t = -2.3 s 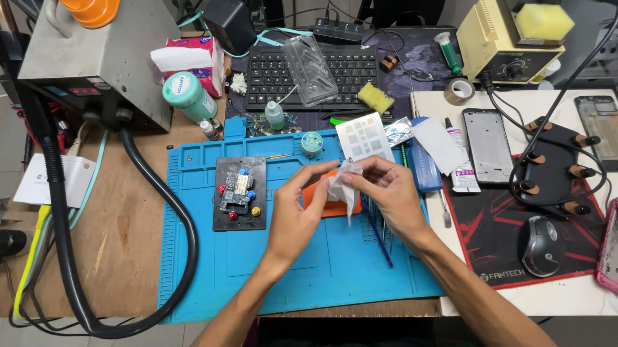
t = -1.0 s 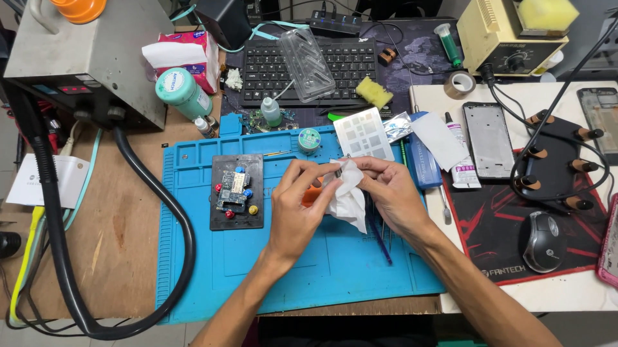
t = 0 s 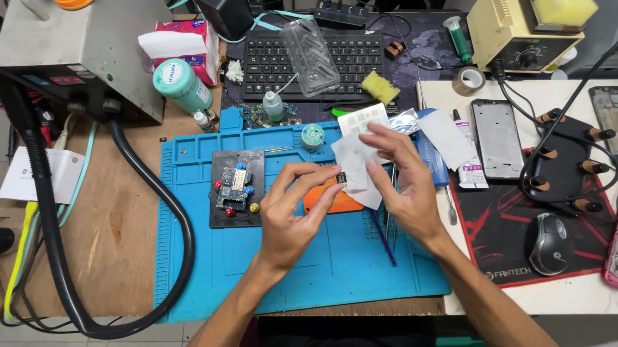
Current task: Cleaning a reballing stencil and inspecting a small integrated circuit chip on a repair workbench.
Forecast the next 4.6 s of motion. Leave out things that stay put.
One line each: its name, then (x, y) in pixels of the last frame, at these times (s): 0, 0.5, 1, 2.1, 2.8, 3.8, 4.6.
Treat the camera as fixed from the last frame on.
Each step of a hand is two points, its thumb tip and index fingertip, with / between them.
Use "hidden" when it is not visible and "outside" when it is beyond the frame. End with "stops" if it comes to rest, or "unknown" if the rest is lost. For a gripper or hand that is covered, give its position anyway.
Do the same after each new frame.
small black IC chip: (341, 177) (363, 218) (375, 241) (366, 161) (346, 124) (338, 140) (333, 120)
left hand: (338, 184)/(340, 168) (364, 228)/(354, 207) (376, 251)/(369, 227) (364, 173)/(365, 152) (336, 132)/(343, 118) (331, 149)/(331, 132) (318, 118)/(330, 126)
right hand: (370, 163)/(359, 142) (373, 216)/(366, 221) (388, 238)/(381, 243) (374, 162)/(369, 170) (351, 120)/(351, 135) (341, 154)/(346, 128) (340, 130)/(340, 116)

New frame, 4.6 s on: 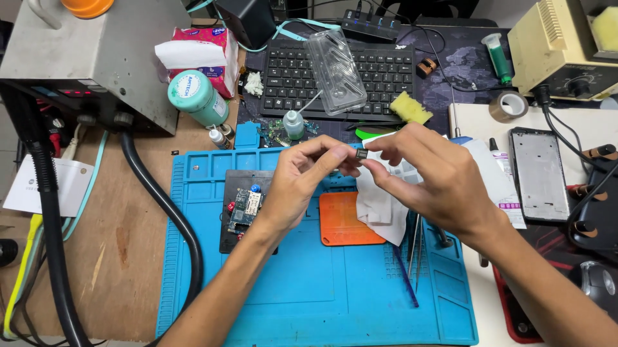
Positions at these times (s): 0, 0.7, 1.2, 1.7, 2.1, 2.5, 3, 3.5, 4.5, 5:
small black IC chip: (361, 153) (360, 167) (365, 184) (372, 190) (374, 192) (376, 198) stops
left hand: (346, 151)/(357, 158) (350, 166)/(348, 174) (356, 176)/(351, 186) (364, 198)/(363, 180) (374, 204)/(369, 182) (376, 210)/(369, 188) (375, 209)/(371, 187) (374, 203)/(369, 188) (373, 209)/(369, 190) (377, 211)/(371, 191)
right hand: (368, 164)/(370, 149) (362, 180)/(371, 163) (373, 183)/(372, 191) (381, 192)/(382, 196) (383, 192)/(385, 199) (382, 193)/(387, 208) (384, 193)/(383, 207) (379, 190)/(376, 203) (383, 203)/(374, 203) (383, 200)/(376, 206)

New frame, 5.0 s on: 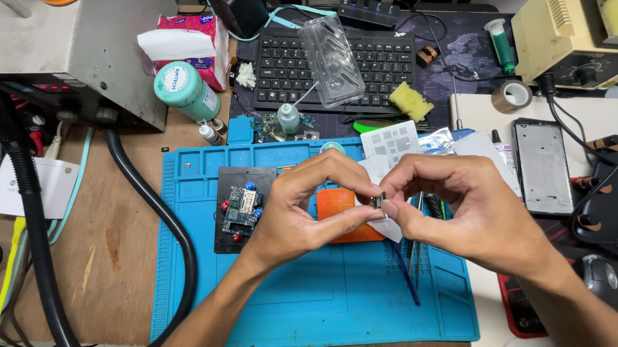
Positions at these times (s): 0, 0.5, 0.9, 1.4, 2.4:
right hand: (385, 203)/(379, 208) (381, 202)/(382, 211) (385, 188)/(384, 215) (386, 191)/(387, 220) (389, 186)/(389, 222)

